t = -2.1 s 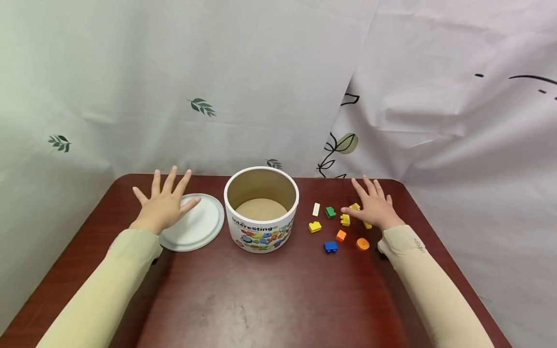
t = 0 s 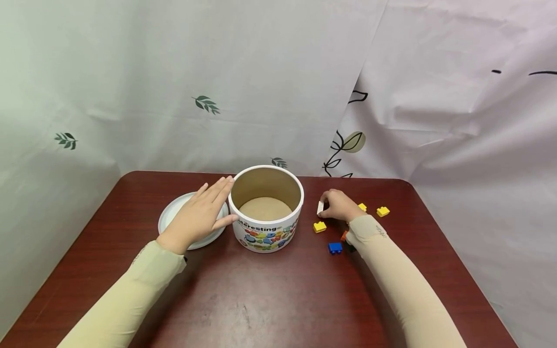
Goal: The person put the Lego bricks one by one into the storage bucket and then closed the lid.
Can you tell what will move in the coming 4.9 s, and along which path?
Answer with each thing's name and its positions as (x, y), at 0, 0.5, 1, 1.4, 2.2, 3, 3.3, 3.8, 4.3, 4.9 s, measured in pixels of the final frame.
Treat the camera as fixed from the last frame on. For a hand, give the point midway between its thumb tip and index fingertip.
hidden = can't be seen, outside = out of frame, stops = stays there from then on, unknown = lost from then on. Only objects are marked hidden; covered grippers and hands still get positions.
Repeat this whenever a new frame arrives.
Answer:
white Lego brick: (320, 207) (321, 203) (316, 196) (315, 187) (280, 181) (264, 218) stops
right hand: (317, 211) (318, 205) (313, 197) (312, 189) (275, 184) (267, 189) (285, 189) (306, 197) (316, 214) (316, 229)

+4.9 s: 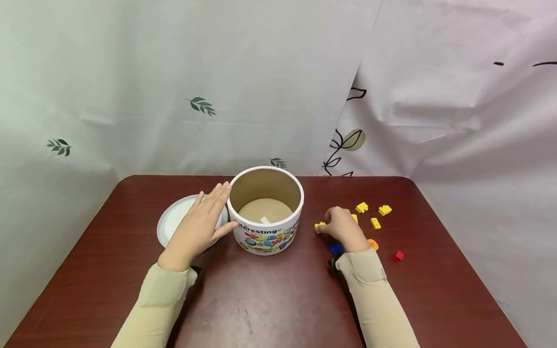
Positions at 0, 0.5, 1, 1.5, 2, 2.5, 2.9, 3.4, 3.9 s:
yellow Lego brick: (319, 227) (320, 227) (319, 220) (319, 204) (320, 189) (304, 189) (283, 185) (262, 218) (262, 218)
right hand: (318, 230) (317, 230) (315, 223) (315, 205) (318, 189) (304, 190) (282, 187) (268, 186) (292, 184)

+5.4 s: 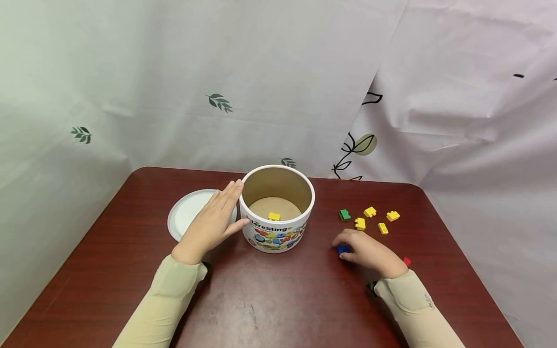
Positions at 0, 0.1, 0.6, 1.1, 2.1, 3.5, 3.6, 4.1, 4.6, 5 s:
blue Lego brick: (344, 250) (344, 250) (342, 251) (338, 241) (326, 197) (283, 203) stops
right hand: (334, 255) (334, 255) (333, 255) (329, 245) (320, 197) (297, 186) (303, 186) (331, 192) (341, 210) (337, 215)

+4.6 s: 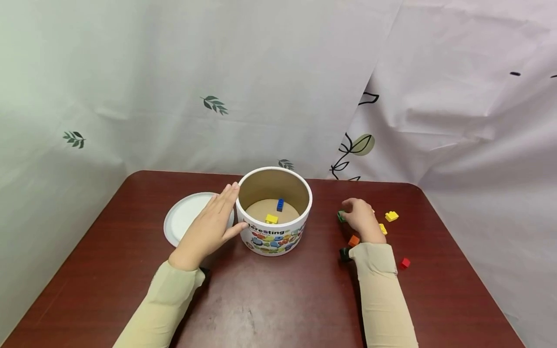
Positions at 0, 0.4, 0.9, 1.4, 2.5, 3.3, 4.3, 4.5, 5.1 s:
green Lego brick: (341, 217) (339, 216) (337, 217) (336, 212) (330, 190) (303, 193) (262, 205) stops
right hand: (339, 211) (336, 216) (332, 218) (331, 213) (325, 188) (298, 193) (271, 186) (279, 185) (319, 198)

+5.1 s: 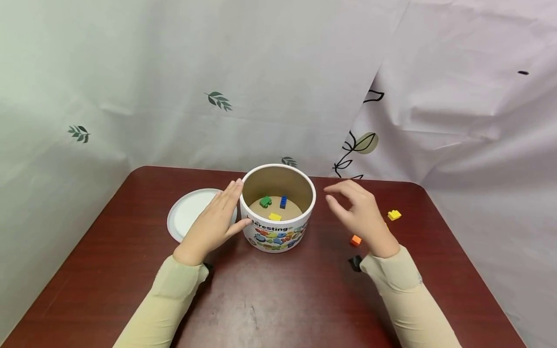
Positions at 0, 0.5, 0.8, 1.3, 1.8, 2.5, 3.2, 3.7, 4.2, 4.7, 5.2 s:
square orange Lego brick: (356, 241) (356, 241) (356, 241) (356, 239) (354, 238) (340, 222) (334, 201) (309, 191) (281, 185) (276, 204) (276, 204)
right hand: (323, 196) (344, 228) (353, 240) (355, 244) (353, 243) (341, 227) (335, 207) (307, 194) (278, 189) (277, 186) (305, 183)

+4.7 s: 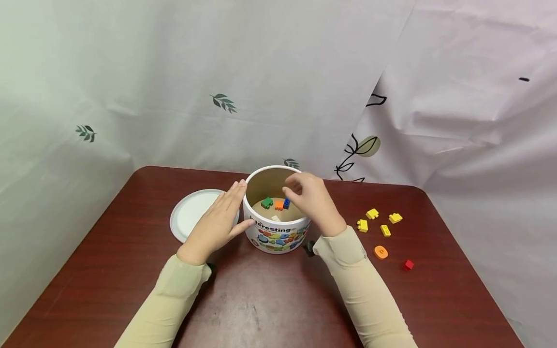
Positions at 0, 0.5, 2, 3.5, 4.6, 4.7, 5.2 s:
yellow Lego brick: (363, 225) hidden (360, 225) (351, 215) (335, 192) (332, 192) (317, 194)
right hand: (281, 188) (308, 185) (360, 225) (350, 217) (333, 193) (331, 193) (315, 195)

